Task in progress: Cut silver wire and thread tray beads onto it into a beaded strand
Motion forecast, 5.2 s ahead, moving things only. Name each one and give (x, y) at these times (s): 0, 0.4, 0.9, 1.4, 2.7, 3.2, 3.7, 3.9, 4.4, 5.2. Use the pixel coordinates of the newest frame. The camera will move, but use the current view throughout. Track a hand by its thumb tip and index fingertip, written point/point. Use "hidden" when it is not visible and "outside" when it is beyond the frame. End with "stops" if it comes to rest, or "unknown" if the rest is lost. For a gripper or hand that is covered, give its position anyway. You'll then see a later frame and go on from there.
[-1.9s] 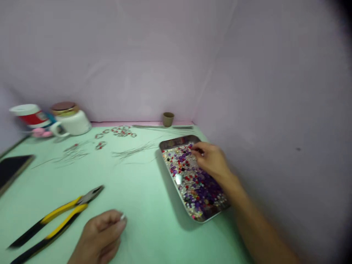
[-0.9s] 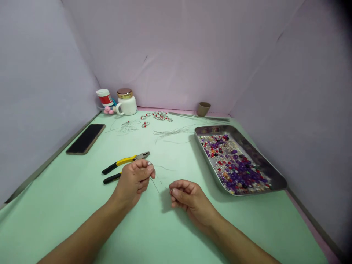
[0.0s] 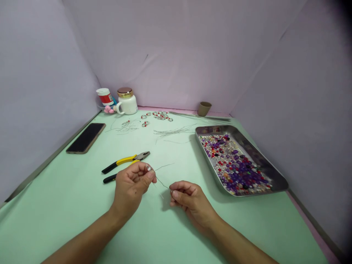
silver wire strand with beads: (154, 173) (155, 175) (157, 179) (163, 185) (173, 193) (170, 189) (172, 191) (175, 197) (175, 198) (177, 198)
left hand: (153, 172)/(150, 175) (155, 176)/(152, 178) (157, 174)/(153, 176) (164, 186)/(158, 189) (176, 195)/(173, 199) (171, 187)/(169, 190) (176, 192)/(169, 196) (178, 199)/(172, 202) (179, 198)/(172, 201) (172, 214)/(179, 209)
right hand: (173, 193)/(171, 188) (170, 195)/(170, 190) (170, 200)/(169, 184) (185, 193)/(182, 184) (179, 196)/(177, 201) (172, 207)/(172, 215) (176, 195)/(173, 193) (174, 196)/(174, 191) (173, 193)/(179, 193) (177, 188)/(179, 187)

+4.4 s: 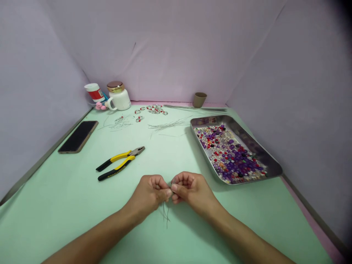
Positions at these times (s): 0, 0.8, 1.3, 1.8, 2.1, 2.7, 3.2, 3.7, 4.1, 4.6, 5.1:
silver wire strand with beads: (169, 191) (172, 190) (172, 188) (176, 189) (174, 189) (177, 187) (182, 190) (174, 194) (173, 191) (173, 188) (173, 187)
left hand: (173, 190)/(166, 194) (167, 206)/(174, 201) (166, 189)/(168, 193) (171, 197)/(173, 193) (169, 196)/(172, 194) (161, 198)/(169, 203) (167, 204)/(173, 205) (165, 193)/(162, 199) (172, 193)/(171, 188) (177, 191)/(176, 197) (173, 190)/(170, 197)
right hand: (167, 186)/(173, 185) (172, 181)/(174, 180) (172, 177)/(176, 175) (173, 177)/(177, 175) (174, 178)/(176, 176) (176, 179)/(179, 177) (177, 179)/(181, 176) (174, 192)/(175, 189) (173, 189)/(174, 187) (171, 184)/(172, 181) (171, 180)/(170, 180)

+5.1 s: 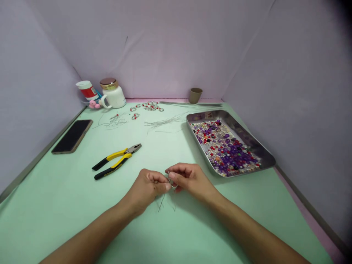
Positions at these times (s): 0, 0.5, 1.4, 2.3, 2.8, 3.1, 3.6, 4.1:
silver wire strand with beads: (169, 183) (172, 184) (166, 175) (171, 179) (172, 181) (175, 183) (178, 185) (167, 175)
left hand: (170, 186)/(167, 192) (172, 188)/(170, 194) (168, 174)/(163, 179) (170, 184)/(166, 188) (173, 183)/(168, 188) (176, 187)/(173, 192) (175, 189)/(172, 198) (170, 176)/(167, 180)
right hand: (168, 175)/(167, 176) (171, 172)/(174, 179) (167, 181)/(171, 185) (170, 183)/(172, 182) (173, 177)/(172, 177) (171, 174)/(175, 177) (170, 173)/(179, 178) (166, 183)/(173, 184)

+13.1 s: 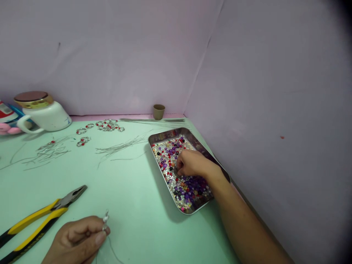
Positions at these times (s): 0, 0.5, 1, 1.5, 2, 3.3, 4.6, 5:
silver wire strand with beads: hidden (94, 219) (49, 244) (46, 260) (61, 250) outside stops
small dark red bead: hidden hidden (109, 245) outside outside outside outside outside
right hand: (181, 175)/(179, 172) (146, 190)/(152, 186) (111, 248)/(116, 239) outside/(105, 259) outside outside outside outside

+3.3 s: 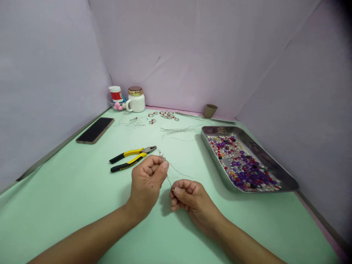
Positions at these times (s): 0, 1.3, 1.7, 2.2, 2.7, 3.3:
silver wire strand with beads: (165, 162) (165, 163) (166, 163) (166, 163) (166, 163) (167, 173)
left hand: (168, 162)/(165, 169) (167, 163)/(165, 169) (167, 164)/(166, 169) (167, 165)/(166, 169) (169, 163)/(164, 170) (172, 174)/(166, 179)
right hand: (173, 188)/(172, 193) (174, 187)/(173, 192) (173, 187)/(173, 192) (174, 187)/(173, 192) (176, 183)/(171, 189) (178, 202)/(174, 196)

